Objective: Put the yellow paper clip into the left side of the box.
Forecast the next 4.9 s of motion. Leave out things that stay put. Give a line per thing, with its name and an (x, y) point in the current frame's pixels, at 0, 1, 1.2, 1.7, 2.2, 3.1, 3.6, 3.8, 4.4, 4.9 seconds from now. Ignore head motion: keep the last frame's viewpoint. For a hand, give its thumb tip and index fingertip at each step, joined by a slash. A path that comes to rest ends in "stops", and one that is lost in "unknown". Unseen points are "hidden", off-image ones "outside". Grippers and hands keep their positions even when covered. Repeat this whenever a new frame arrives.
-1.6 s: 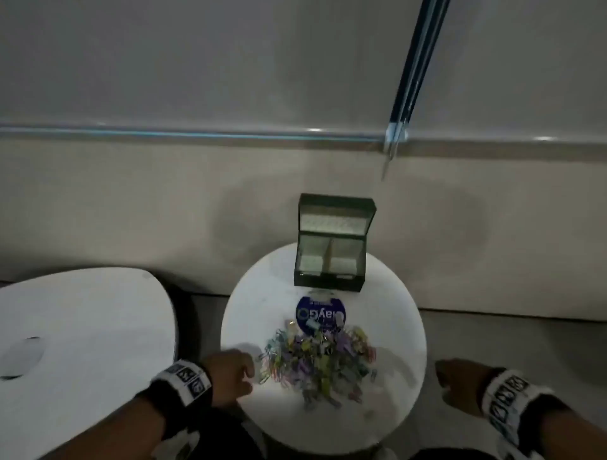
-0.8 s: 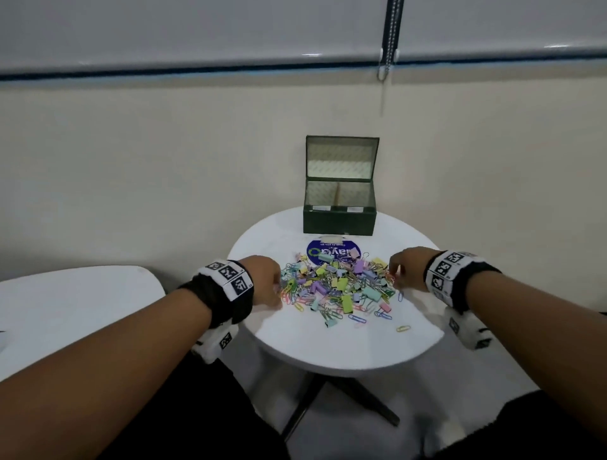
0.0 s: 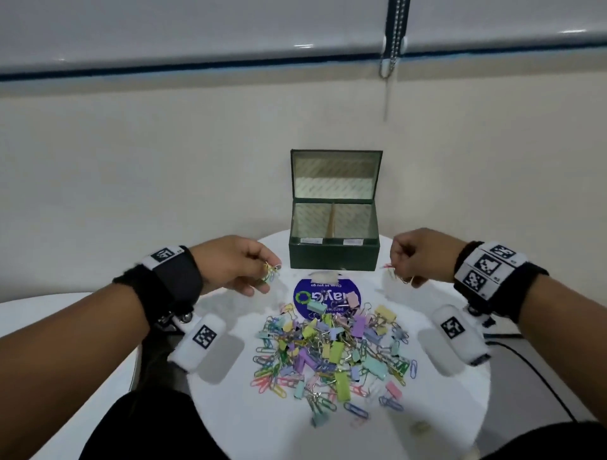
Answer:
left hand: (265, 273)/(275, 269) (296, 260)/(304, 258) (253, 314)/(265, 306) (264, 305)/(271, 313) (268, 303)/(268, 308) (281, 313)/(277, 312) (282, 301)/(281, 308) (279, 296)/(282, 305) (357, 220)/(354, 227) (326, 320)/(335, 307)
right hand: (401, 272)/(399, 270) (392, 269)/(391, 268) (402, 331)/(410, 327) (398, 303)/(392, 305) (404, 297)/(390, 299) (406, 283)/(413, 283) (354, 214)/(346, 209) (382, 248)/(378, 253) (399, 325)/(399, 324) (385, 317)/(374, 318)

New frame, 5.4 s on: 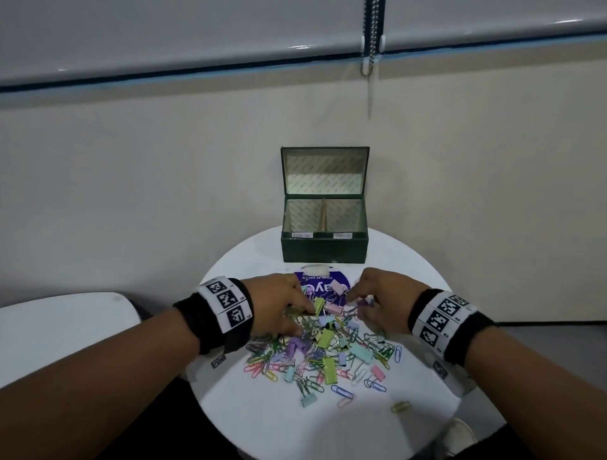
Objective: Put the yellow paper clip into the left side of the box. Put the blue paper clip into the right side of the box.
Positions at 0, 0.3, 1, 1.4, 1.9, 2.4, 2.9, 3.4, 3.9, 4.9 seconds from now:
left hand: (303, 332)/(317, 311) (293, 310)/(300, 309) (308, 318)/(306, 318) (280, 290)/(289, 276) (261, 298)/(261, 302) (253, 320)/(254, 323) (324, 216)/(322, 220) (300, 218)/(315, 210) (257, 306)/(262, 306) (251, 290)/(258, 285)
right hand: (356, 304)/(344, 300) (350, 309)/(342, 302) (352, 317)/(340, 312) (360, 308)/(358, 310) (353, 290)/(348, 295) (354, 286)/(347, 293) (359, 281)/(354, 289) (359, 231)/(349, 234) (307, 292)/(309, 299) (316, 275)/(314, 276)

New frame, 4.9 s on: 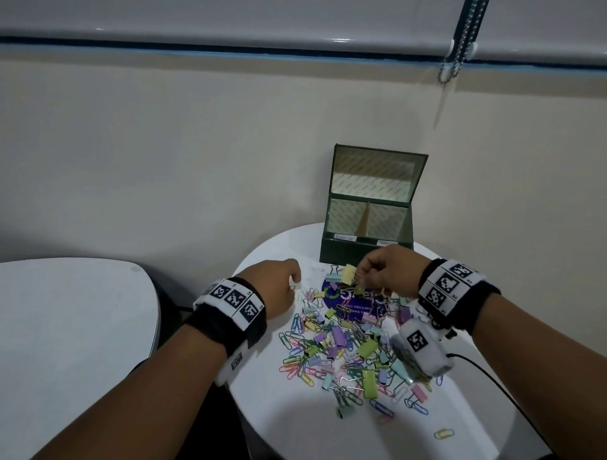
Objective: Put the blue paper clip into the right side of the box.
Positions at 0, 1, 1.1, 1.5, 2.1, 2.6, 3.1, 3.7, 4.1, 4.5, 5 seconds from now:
yellow binder clip: (348, 275) hidden hidden hidden hidden hidden (370, 297) stops
left hand: (291, 286)/(298, 281) (299, 308)/(303, 296) (298, 306)/(300, 303) (288, 290)/(301, 283) (293, 326)/(281, 308) (293, 308)/(289, 309) (304, 289)/(300, 293) (362, 229)/(355, 233) (384, 229)/(386, 226) (370, 249)/(379, 247) (314, 296)/(313, 297)
right hand: (361, 281)/(360, 282) (349, 305)/(343, 305) (352, 302)/(347, 306) (337, 297)/(341, 303) (318, 315)/(328, 308) (338, 312)/(336, 323) (399, 216)/(396, 220) (451, 302)/(452, 310) (439, 300)/(432, 303) (404, 317)/(398, 317) (386, 308)/(399, 309)

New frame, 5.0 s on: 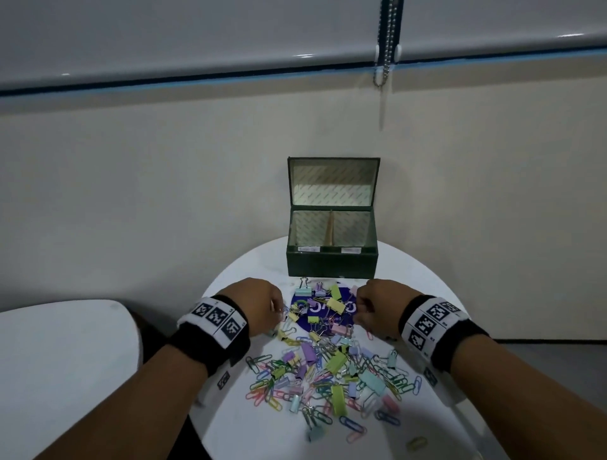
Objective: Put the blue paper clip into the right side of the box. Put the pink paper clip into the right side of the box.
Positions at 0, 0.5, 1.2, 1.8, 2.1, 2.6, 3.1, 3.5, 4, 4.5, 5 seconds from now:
small purple binder clip: hidden hidden hidden hidden (316, 292) (318, 285) (320, 278) (322, 272) hidden hidden hidden
left hand: (281, 314)/(280, 314) (266, 291)/(268, 289) (268, 322)/(278, 310) (270, 322)/(282, 311) (277, 296)/(278, 305) (282, 292)/(278, 299) (282, 310)/(284, 300) (278, 309)/(259, 309) (280, 301)/(275, 303) (274, 295)/(287, 301) (271, 295)/(284, 303)
right hand: (354, 316)/(366, 316) (361, 310)/(360, 314) (368, 301)/(358, 301) (361, 327)/(360, 329) (352, 312)/(355, 317) (319, 296)/(318, 294) (322, 295)/(329, 296) (329, 267)/(329, 272) (373, 265)/(362, 269) (378, 328)/(376, 330) (353, 234)/(346, 226)

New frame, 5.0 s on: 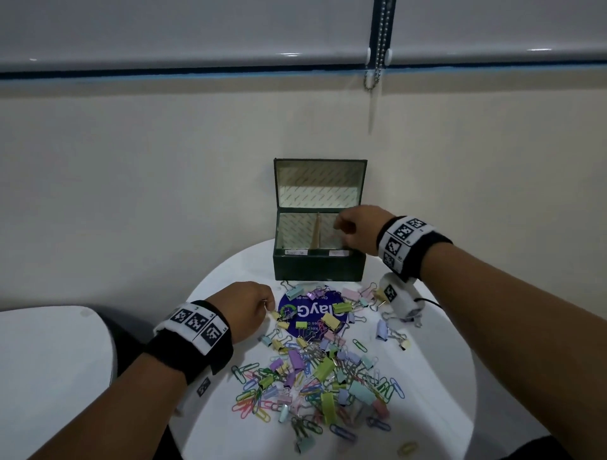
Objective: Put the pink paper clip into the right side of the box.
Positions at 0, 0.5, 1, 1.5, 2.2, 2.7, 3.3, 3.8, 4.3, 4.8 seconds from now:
green paper clip: (359, 345) (359, 345) (359, 345) (359, 345) (359, 345) (329, 301) (295, 252) hidden hidden hidden
left hand: (259, 299)/(272, 307) (294, 251)/(304, 257) (341, 236)/(347, 226) (334, 301)/(334, 298) (359, 326)/(354, 319) (362, 343)/(356, 347) (294, 247)/(301, 250) (279, 334)/(266, 328) (279, 335)/(269, 333) (282, 341)/(288, 335)
right hand: (343, 236)/(336, 228) (377, 303)/(368, 309) (389, 309)/(368, 306) (365, 315)/(355, 310) (375, 301)/(368, 301) (375, 291)/(362, 285) (374, 284)/(363, 287) (331, 253)/(319, 256) (334, 324)/(331, 329) (319, 327)/(310, 330)

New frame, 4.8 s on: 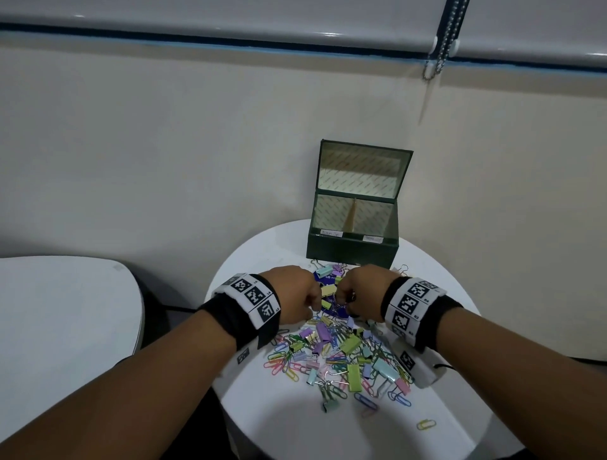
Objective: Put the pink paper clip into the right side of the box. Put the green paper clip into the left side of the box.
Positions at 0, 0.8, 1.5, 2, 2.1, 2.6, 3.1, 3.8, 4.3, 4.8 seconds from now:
left hand: (314, 312)/(319, 308) (317, 321)/(332, 311) (321, 295)/(320, 301) (303, 320)/(312, 311) (304, 317)/(311, 313) (315, 291)/(314, 295) (358, 220)/(353, 213) (386, 225)/(396, 217) (379, 335)/(373, 325) (384, 341)/(391, 344)
right hand: (349, 305)/(340, 307) (343, 306)/(344, 306) (368, 277)/(359, 265) (357, 307)/(361, 308) (361, 278)/(369, 279) (398, 217)/(381, 202) (417, 327)/(408, 320) (414, 357)/(406, 349) (420, 321)/(420, 320) (420, 298)/(431, 317)

